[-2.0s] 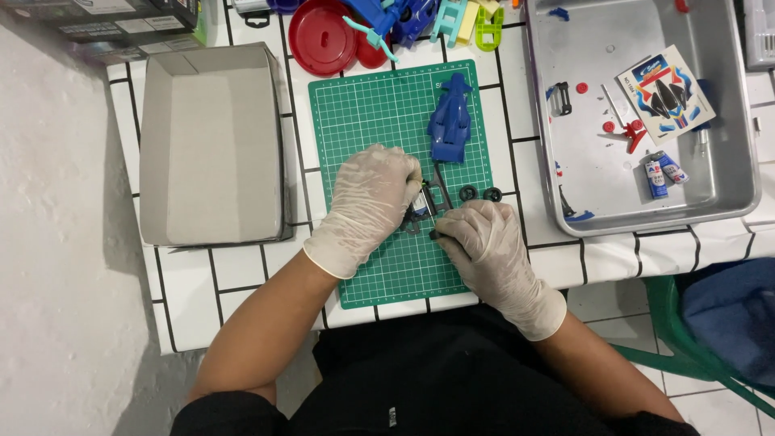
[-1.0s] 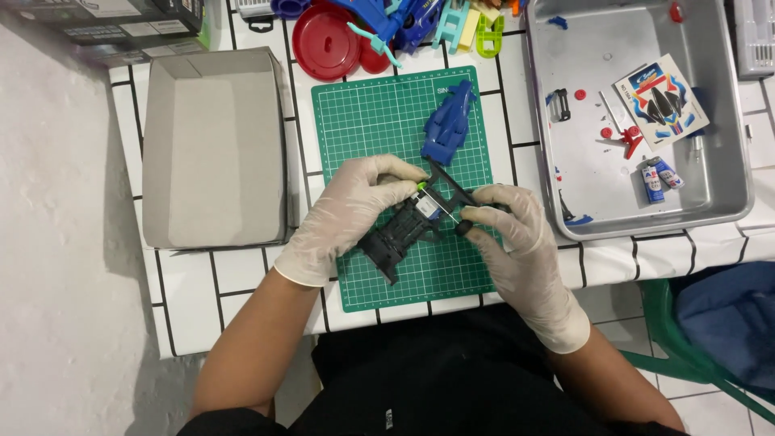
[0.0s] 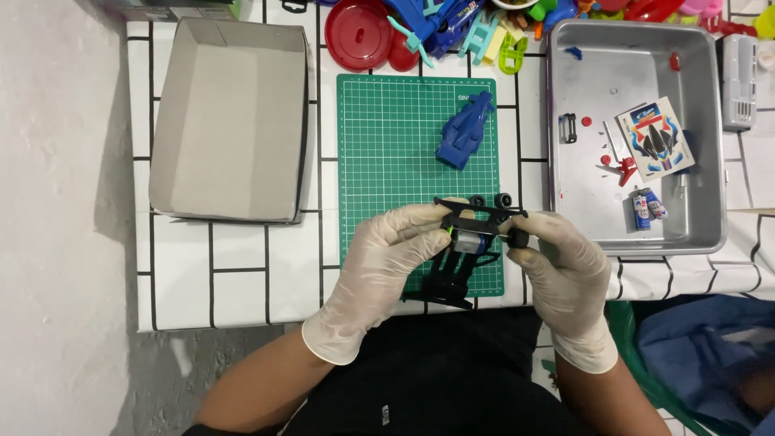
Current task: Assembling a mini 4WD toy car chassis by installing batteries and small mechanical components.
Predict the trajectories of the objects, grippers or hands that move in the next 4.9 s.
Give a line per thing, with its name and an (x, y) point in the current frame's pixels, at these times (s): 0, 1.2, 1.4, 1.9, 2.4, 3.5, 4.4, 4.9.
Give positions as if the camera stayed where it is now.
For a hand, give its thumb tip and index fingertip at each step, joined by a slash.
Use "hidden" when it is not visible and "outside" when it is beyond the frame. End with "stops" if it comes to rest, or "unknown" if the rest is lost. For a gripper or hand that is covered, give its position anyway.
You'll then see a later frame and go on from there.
black toy car chassis: (461, 256) (467, 260) (471, 264) (469, 268) (465, 261) (476, 269) (492, 289) (496, 293)
black wheel with axle: (517, 237) (526, 242) (526, 244) (525, 246) (519, 241) (523, 235) (558, 247) (566, 261)
left hand: (453, 238)/(452, 208) (462, 244)/(461, 213) (468, 241)/(473, 215) (460, 244)/(473, 225) (455, 241)/(474, 196) (467, 257)/(482, 202) (480, 265)/(484, 204) (484, 273)/(511, 228)
right hand: (505, 255)/(513, 221) (508, 257)/(521, 225) (510, 256)/(522, 224) (513, 256)/(522, 230) (516, 256)/(516, 226) (533, 245)/(530, 222) (557, 264)/(573, 239) (565, 273)/(576, 255)

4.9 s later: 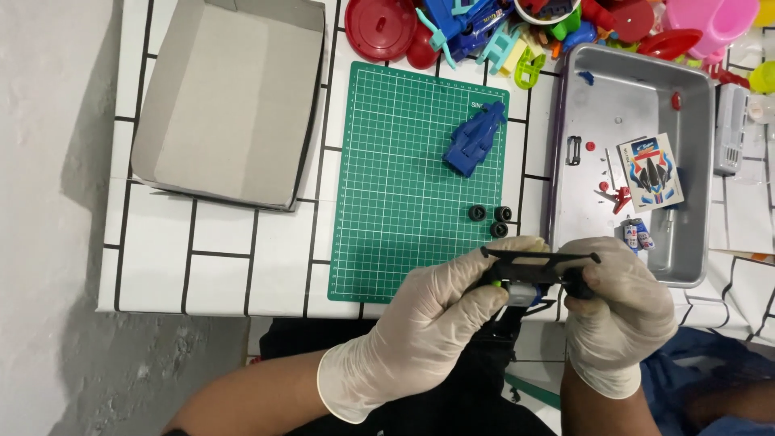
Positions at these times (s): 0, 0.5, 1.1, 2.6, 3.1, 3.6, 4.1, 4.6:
black toy car chassis: (509, 310) (502, 301) (476, 241) (428, 187) (443, 194) (448, 198) (459, 201) (464, 199)
black wheel with axle: (578, 283) (553, 277) (507, 199) hidden hidden hidden hidden hidden
small black wheel: (477, 213) (477, 213) hidden (495, 232) (487, 241) (487, 245) (493, 244) (493, 242)
left hand: (509, 289)/(536, 245) (501, 283)/(527, 238) (470, 218)/(472, 195) (446, 215)/(438, 180) (473, 226)/(461, 183) (471, 229)/(463, 185) (481, 233)/(477, 187) (488, 230)/(486, 184)
right hand: (576, 296)/(588, 279) (555, 293)/(569, 270) (472, 266)/(473, 233) (484, 247)/(487, 210) (489, 255)/(486, 224) stops

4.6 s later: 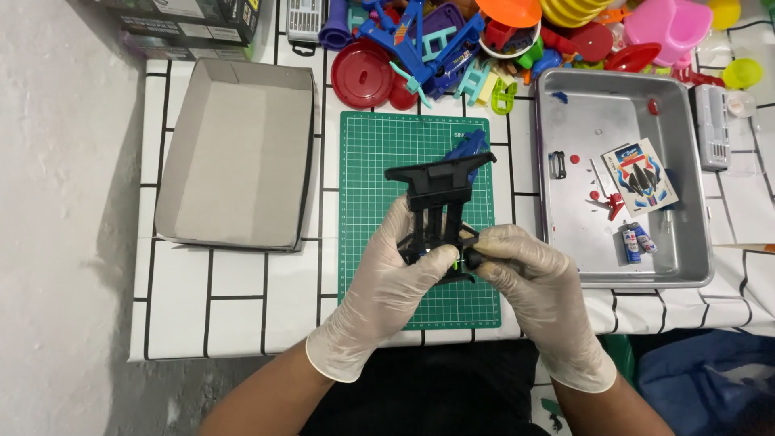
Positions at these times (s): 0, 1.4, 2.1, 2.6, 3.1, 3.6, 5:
black toy car chassis: (437, 223) (444, 212) (451, 217) (461, 208) (464, 200) (476, 196) (425, 210)
small black wheel: (472, 259) (482, 246) (484, 243) (482, 239) (483, 238) (487, 238) (440, 245)
left hand: (461, 249)/(455, 207) (455, 205)/(480, 200) (460, 204)/(483, 191) (472, 197)/(483, 179) (470, 190)/(484, 177) (488, 193)/(489, 180) (433, 203)/(426, 201)
right hand: (474, 268)/(469, 244) (521, 262)/(480, 230) (485, 262)/(476, 228) (481, 250)/(471, 215) (480, 250)/(466, 224) (492, 244)/(477, 229) (528, 234)/(510, 230)

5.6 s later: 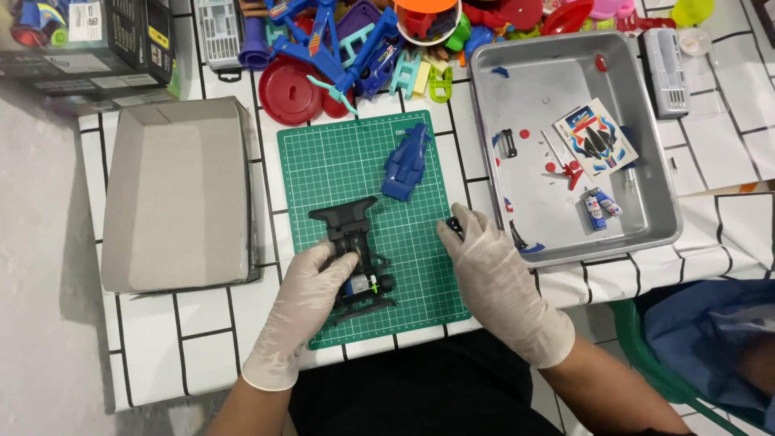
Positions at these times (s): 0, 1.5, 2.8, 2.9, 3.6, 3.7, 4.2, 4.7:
black toy car chassis: (354, 260) (348, 237) stops
small black wheel: (386, 283) (369, 266) hidden hidden hidden hidden (359, 267) (361, 266)
small black wheel: (454, 224) (416, 235) (424, 237) (422, 236) (415, 241) (414, 245) (420, 266) (397, 247)
thin metal axle rod: (552, 149) hidden (442, 246) (437, 246) (423, 252) (424, 252) (425, 270) (414, 257)
left hand: (362, 255)/(365, 249) (347, 237)/(328, 221) (420, 238)/(430, 214) (419, 242)/(425, 217) (418, 252)/(413, 235) (418, 253)/(409, 226) (432, 275)/(424, 253) (400, 252)/(399, 231)
right hand: (478, 250)/(445, 229) (553, 143)/(553, 138) (453, 254)/(447, 247) (450, 253)/(444, 246) (438, 252)/(434, 254) (442, 249)/(440, 255) (434, 270)/(431, 270) (454, 262)/(480, 222)

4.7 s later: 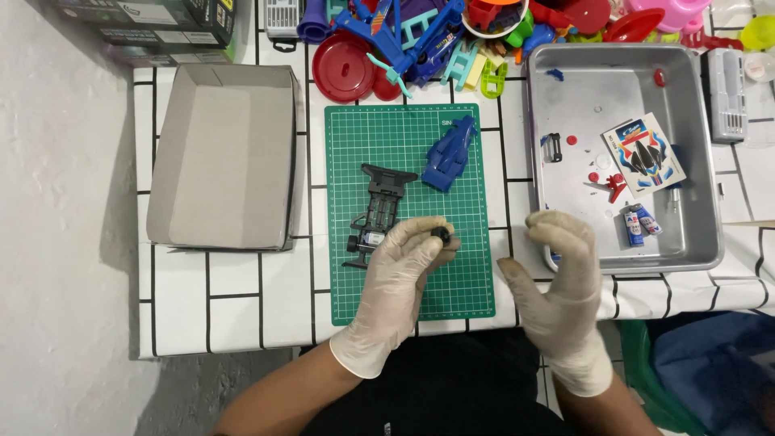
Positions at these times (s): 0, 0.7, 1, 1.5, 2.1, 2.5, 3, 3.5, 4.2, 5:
black toy car chassis: (380, 217) (382, 219) (387, 210) (413, 229) (419, 254) (415, 258) (411, 258) (395, 260) (403, 279) (436, 285)
black wheel with axle: (352, 243) hidden hidden hidden (400, 289) (394, 291) (388, 290) (358, 291) (361, 308) (400, 321)
small black wheel: (397, 251) (396, 251) (399, 247) (411, 270) (445, 285) (440, 291) (437, 294) (417, 303) (424, 325) (459, 330)
small black wheel: (441, 235) (469, 243) (461, 239) (457, 250) (460, 264) (453, 267) (448, 266) (485, 266) (492, 271) (475, 251)
thin metal axle rod: (461, 247) (449, 229) (439, 223) (436, 235) (440, 245) (431, 250) (427, 249) (455, 251) (461, 254) hidden
left hand: (444, 240)/(443, 220) (402, 224)/(358, 186) (402, 224)/(368, 180) (418, 234)/(410, 197) (421, 253)/(430, 234) (421, 255)/(423, 242) (427, 256)/(431, 235) (398, 241)/(416, 238) (410, 263)/(432, 257) (457, 278)/(465, 254)
right hand: (499, 257)/(533, 220) (461, 248)/(460, 228) (450, 250)/(453, 225) (442, 259)/(446, 236) (444, 271)/(449, 247) (440, 275)/(441, 252) (432, 273)/(434, 250) (484, 280)/(474, 254) (493, 284)/(482, 258) (475, 260)/(476, 237)

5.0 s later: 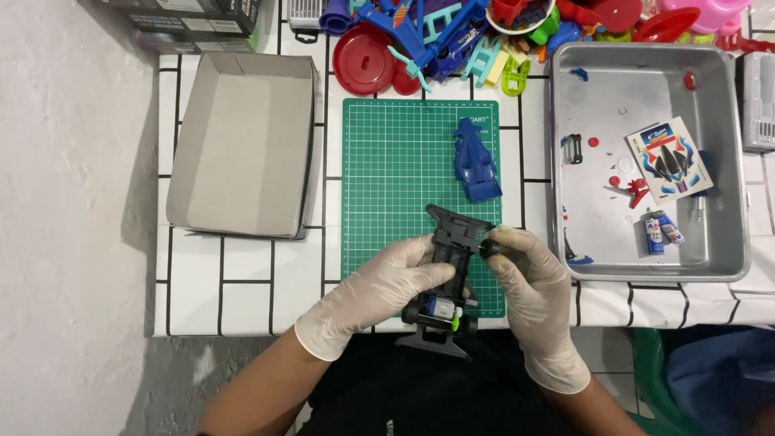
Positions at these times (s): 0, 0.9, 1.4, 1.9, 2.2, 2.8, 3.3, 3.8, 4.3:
black toy car chassis: (448, 280) (451, 280) (444, 273) (440, 252) (444, 243) (386, 256) (396, 203) (401, 216) (419, 218)
black wheel with axle: (411, 312) (415, 318) (410, 313) (413, 293) (417, 265) (423, 212) (430, 160) (437, 172) (457, 176)
small black wheel: (469, 326) (469, 327) (460, 323) (466, 287) (442, 258) (400, 209) (363, 163) (364, 180) (381, 184)
small black wheel: (489, 248) (495, 248) (487, 245) (468, 213) (448, 202) (402, 242) hidden hidden hidden
thin metal axle rod: hidden hidden hidden hidden hidden hidden (424, 243) (432, 260) (443, 260)
left hand: (470, 273)/(480, 250) (468, 273)/(479, 247) (450, 264)/(476, 243) (440, 242)/(461, 226) (437, 273)/(454, 226) (361, 229)/(424, 221) (375, 240)/(398, 190) (398, 242)/(409, 195) (415, 244)/(420, 195)
right hand: (489, 257)/(490, 234) (503, 253)/(499, 236) (498, 252)/(493, 234) (470, 238)/(475, 214) (451, 229)/(451, 202) (418, 247)/(393, 217) (457, 259)/(457, 235) (455, 278)/(458, 253) (461, 274)/(459, 243)

